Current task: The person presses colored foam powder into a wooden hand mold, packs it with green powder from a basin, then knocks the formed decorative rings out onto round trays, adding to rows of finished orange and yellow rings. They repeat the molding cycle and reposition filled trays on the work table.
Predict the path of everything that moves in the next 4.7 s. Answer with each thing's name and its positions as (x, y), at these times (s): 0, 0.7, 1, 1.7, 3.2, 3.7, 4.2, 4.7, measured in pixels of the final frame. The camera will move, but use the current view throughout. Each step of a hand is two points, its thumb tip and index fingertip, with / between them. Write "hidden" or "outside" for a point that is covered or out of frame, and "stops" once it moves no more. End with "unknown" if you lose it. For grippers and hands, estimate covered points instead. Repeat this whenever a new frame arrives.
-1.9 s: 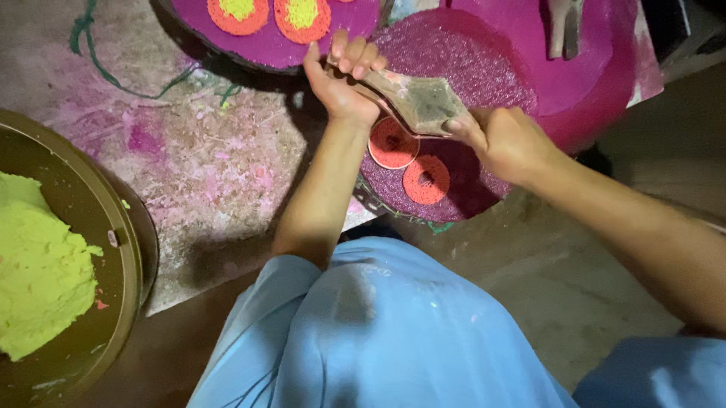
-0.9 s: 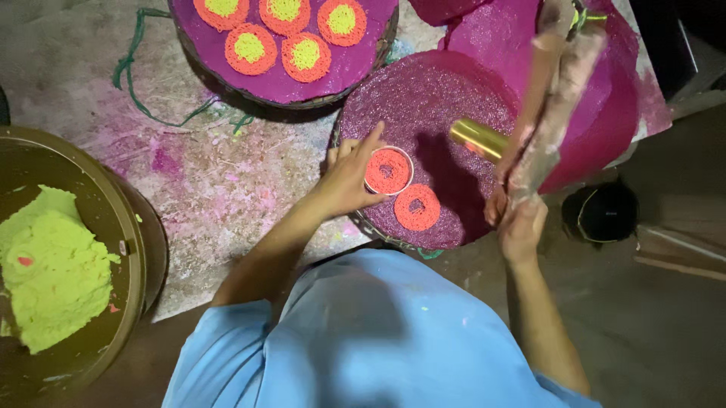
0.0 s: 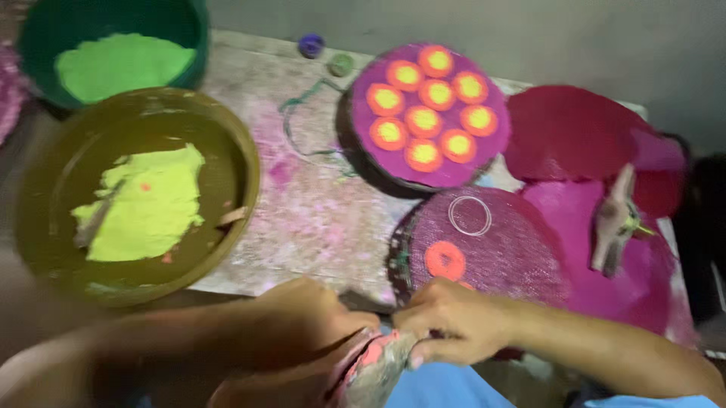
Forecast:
wooden hand press with brass barrel: (372, 365) (157, 235) (76, 242) (141, 217) (95, 178) (82, 165) (108, 162) (124, 175)
orange-stained spatula: (231, 216) (231, 216) (250, 214) (130, 162) (200, 193) (170, 194) (154, 200) (120, 185)
left hand: (358, 356)/(367, 335) (163, 294)/(175, 276) (115, 269)/(112, 261) (158, 262)/(160, 247) (133, 195)/(121, 180) (114, 177)/(94, 151) (129, 177)/(80, 143) (146, 201)/(103, 153)
right hand: (411, 373)/(419, 346) (234, 160)/(192, 133) (276, 214)/(276, 207) (203, 167)/(184, 150) (249, 195)/(230, 186) (248, 213)/(199, 194) (214, 212)/(191, 197) (185, 188)/(151, 178)

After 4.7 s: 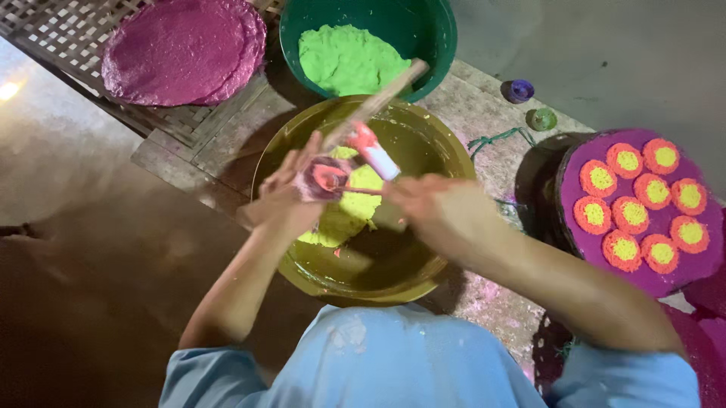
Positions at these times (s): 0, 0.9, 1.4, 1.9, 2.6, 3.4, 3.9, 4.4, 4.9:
wooden hand press with brass barrel: (329, 164) (331, 154) (324, 164) (306, 156) (316, 169) (252, 188) (259, 190) (314, 204) (314, 189)
orange-stained spatula: (369, 192) (404, 143) (406, 169) (399, 203) (421, 214) (374, 159) (331, 229) (385, 219) (370, 209)
left hand: (328, 189)/(331, 143) (350, 175)/(354, 145) (344, 183)/(330, 160) (326, 176)/(328, 165) (304, 219)/(323, 203) (281, 212)/(275, 199) (289, 203)/(279, 193) (328, 210)/(316, 172) (337, 221)/(328, 175)
right hand: (411, 210)/(384, 189) (436, 167)/(417, 145) (457, 197)/(444, 171) (471, 228)/(444, 203) (457, 234)/(440, 217) (405, 173)/(394, 175) (367, 241)/(342, 222) (420, 221)/(416, 227) (437, 225)/(418, 212)

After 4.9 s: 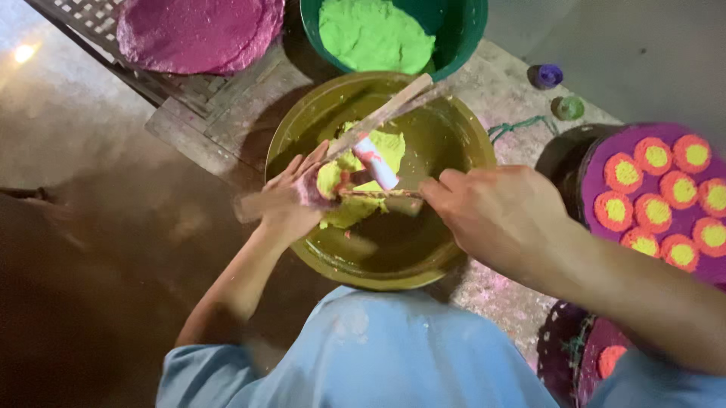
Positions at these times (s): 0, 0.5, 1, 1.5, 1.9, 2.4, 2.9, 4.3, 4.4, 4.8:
wooden hand press with brass barrel: (327, 170) (323, 151) (330, 156) (326, 150) (306, 125) (261, 117) (258, 167) (245, 185) (244, 186) (315, 174)
orange-stained spatula: (383, 194) (384, 174) (377, 151) (374, 178) (344, 184) (363, 194) (393, 214) stops
slim grey-brown spatula: (422, 101) (422, 101) (422, 101) (422, 101) (422, 101) (422, 101) (404, 106) (413, 54) (413, 63) (420, 59)
left hand: (348, 204)/(342, 156) (342, 170)/(335, 138) (343, 171)/(319, 125) (334, 165)/(333, 122) (329, 149)/(320, 113) (289, 125)/(280, 106) (283, 193)/(269, 178) (280, 204)/(276, 196) (280, 206)/(274, 199) (327, 225)/(331, 214)
right hand: (451, 215)/(433, 200) (462, 198)/(451, 186) (462, 190)/(445, 174) (422, 199)/(406, 182) (390, 206)/(377, 177) (392, 211)/(381, 196) (398, 126)/(392, 109) (431, 29)/(431, 26) (428, 57)/(427, 51) (401, 125)/(396, 69)

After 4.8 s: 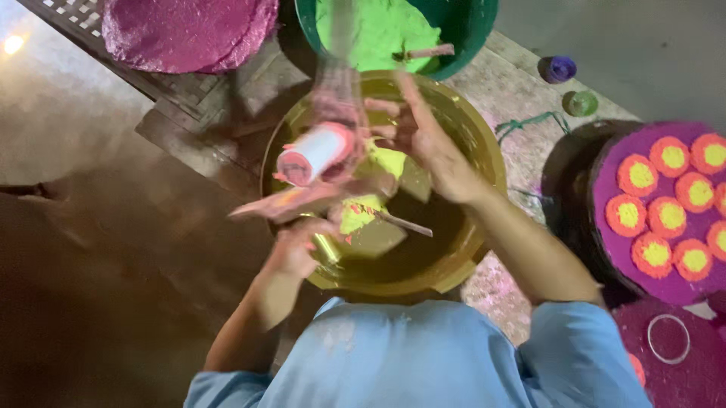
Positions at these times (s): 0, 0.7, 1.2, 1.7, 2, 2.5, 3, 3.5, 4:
wooden hand press with brass barrel: (315, 176) (533, 360) outside outside outside outside outside (630, 364) (642, 357)
thin white guide ring: (668, 339) (668, 339) (668, 339) (668, 339) (668, 339) (603, 357) (657, 382) stops
round tray with purple mesh liner: (669, 357) (669, 357) outside (610, 362) (652, 386) (685, 398) stops
left hand: (328, 228)/(332, 216) (514, 352)/(528, 324) (607, 353)/(648, 339) (519, 291)/(521, 279) (521, 345)/(523, 297) (541, 353)/(548, 353) (653, 307)/(714, 328) (602, 252)/(609, 261) (618, 241)/(626, 256)
right hand: (406, 130)/(400, 68) (582, 405)/outside outside/(668, 407) outside outside outside outside outside (660, 403)/(624, 399)

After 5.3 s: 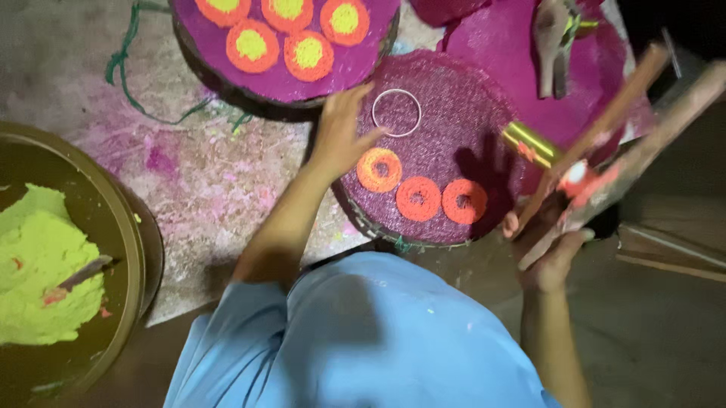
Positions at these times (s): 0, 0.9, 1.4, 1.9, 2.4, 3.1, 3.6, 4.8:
wooden hand press with brass barrel: (581, 181) (605, 161) (490, 154) (394, 135) (410, 128) (405, 116) (429, 99) (410, 277)
thin white guide ring: (396, 112) (383, 137) (383, 158) (383, 158) (383, 158) (383, 158) (380, 158) (440, 145)
left hand: (384, 135)/(365, 86) (369, 172)/(371, 153) (378, 145)/(366, 98) (268, 70)/(304, 85) (309, 63)/(329, 79) (309, 54)/(326, 68) (359, 132)/(352, 97) (424, 297)/(433, 267)
right hand: (593, 237)/(545, 192) (595, 209)/(578, 171) (509, 195)/(473, 198) (427, 150)/(449, 184) (440, 146)/(444, 145) (440, 132)/(453, 143) (452, 124)/(452, 132) (461, 233)/(458, 211)

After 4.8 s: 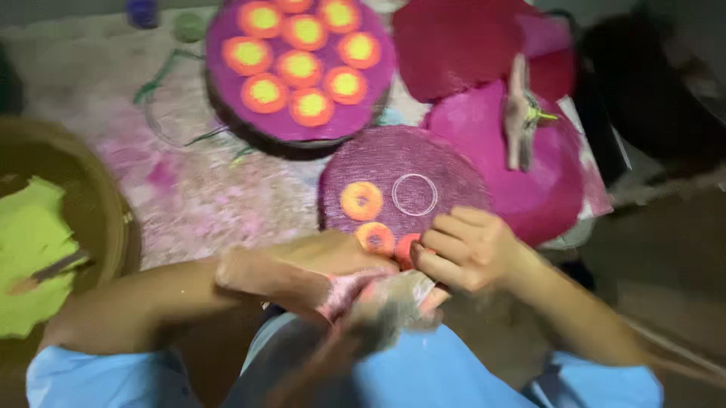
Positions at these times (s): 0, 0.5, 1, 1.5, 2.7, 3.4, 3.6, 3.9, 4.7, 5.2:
wooden hand press with brass barrel: (369, 304) (213, 358) (73, 273) outside (16, 288) outside outside (5, 252) outside outside
orange-stained spatula: (52, 270) (52, 270) (93, 252) (123, 239) (67, 192) outside outside outside (26, 233) (82, 183)
left hand: (378, 321)/(391, 296) (181, 382)/(192, 326) (73, 328)/(99, 306) (22, 349)/(26, 333) (60, 320)/(27, 290) (17, 311)/outside (42, 262)/outside (36, 254)/outside outside outside
right hand: (421, 271)/(419, 248) (267, 343)/(287, 306) (41, 186)/outside (152, 221)/(142, 221) (127, 174)/(121, 174) (38, 169)/(17, 166) (23, 214)/(8, 209) (9, 262)/outside (106, 225)/(80, 214) (111, 166)/(115, 167)

